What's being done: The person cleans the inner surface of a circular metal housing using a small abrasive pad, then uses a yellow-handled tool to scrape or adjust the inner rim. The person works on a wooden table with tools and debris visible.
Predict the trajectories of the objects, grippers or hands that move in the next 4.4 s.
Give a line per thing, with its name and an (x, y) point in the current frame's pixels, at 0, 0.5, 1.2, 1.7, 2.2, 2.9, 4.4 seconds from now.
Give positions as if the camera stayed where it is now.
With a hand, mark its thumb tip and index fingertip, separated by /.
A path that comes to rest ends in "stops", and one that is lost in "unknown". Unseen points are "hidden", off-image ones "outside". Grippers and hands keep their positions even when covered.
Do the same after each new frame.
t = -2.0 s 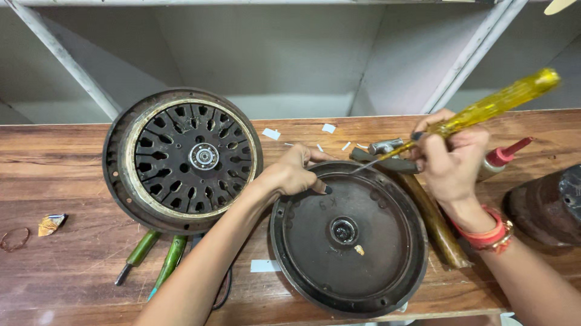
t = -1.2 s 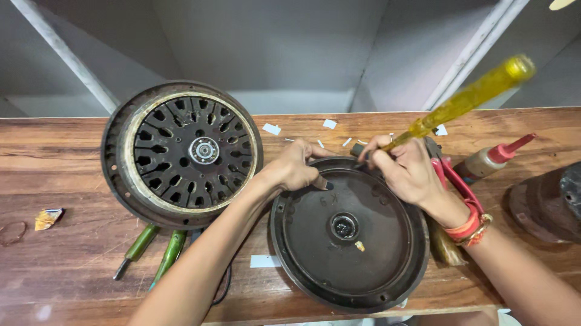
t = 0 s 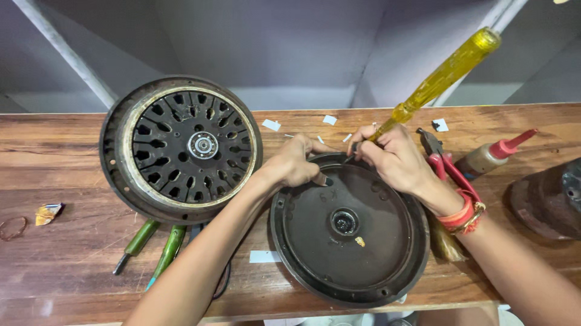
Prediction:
yellow-handled screwdriver: (421, 94) (427, 103) (420, 107) (446, 93) (448, 116) (458, 100) (459, 102)
right hand: (362, 145)/(355, 156) (366, 147)/(357, 158) (357, 151)/(350, 161) (386, 143)/(381, 160) (372, 152)/(361, 161) (383, 144)/(373, 154) (383, 145)/(373, 151)

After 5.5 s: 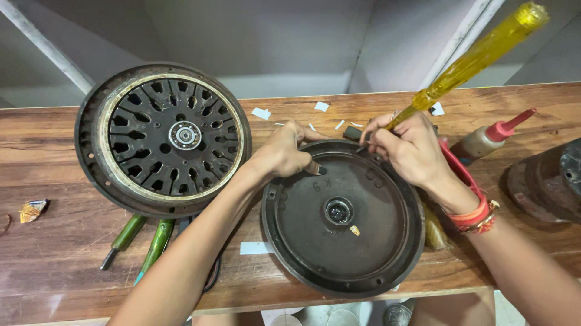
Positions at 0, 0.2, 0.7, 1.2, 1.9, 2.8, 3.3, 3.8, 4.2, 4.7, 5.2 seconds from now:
yellow-handled screwdriver: (445, 83) (462, 73) (453, 78) (439, 107) (414, 118) (445, 138) (446, 144) (443, 139) (448, 140) (471, 101) (469, 100)
left hand: (313, 170)/(327, 145) (314, 171)/(325, 146) (312, 171)/(325, 147) (313, 171)/(326, 144) (312, 171)/(323, 143) (316, 172)/(330, 147) (314, 173)/(327, 147) (315, 173)/(326, 147) (319, 173)/(332, 147) (302, 181)/(304, 141) (316, 167)/(321, 141)
right hand: (379, 133)/(369, 144) (393, 127)/(379, 141) (380, 136)/(374, 150) (365, 145)/(354, 151) (340, 148)/(326, 150) (356, 143)/(344, 142) (356, 146)/(342, 144) (354, 146)/(341, 144) (362, 145)/(349, 148) (377, 137)/(367, 139) (377, 136)/(373, 142)

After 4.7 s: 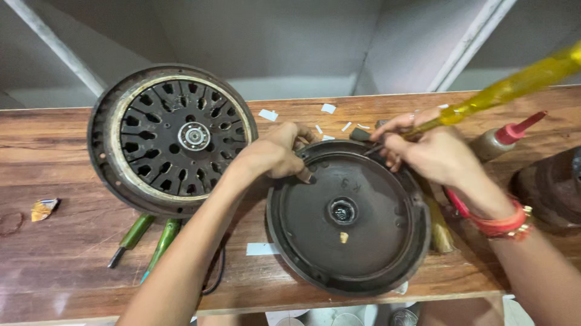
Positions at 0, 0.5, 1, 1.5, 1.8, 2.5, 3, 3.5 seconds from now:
yellow-handled screwdriver: (481, 101) (480, 100) (461, 123) (474, 117) (453, 135) (451, 144) (471, 118) (475, 110)
left hand: (308, 181)/(311, 141) (323, 167)/(328, 141) (322, 166)/(326, 141) (322, 167)/(328, 141) (323, 168)/(329, 143) (321, 169)/(327, 144) stops
right hand: (385, 137)/(374, 140) (384, 136)/(380, 142) (371, 146)/(363, 145) (375, 148)/(367, 146) (364, 150)/(353, 148) (360, 148)/(353, 153) (384, 137)/(375, 154) (391, 139)/(393, 159)

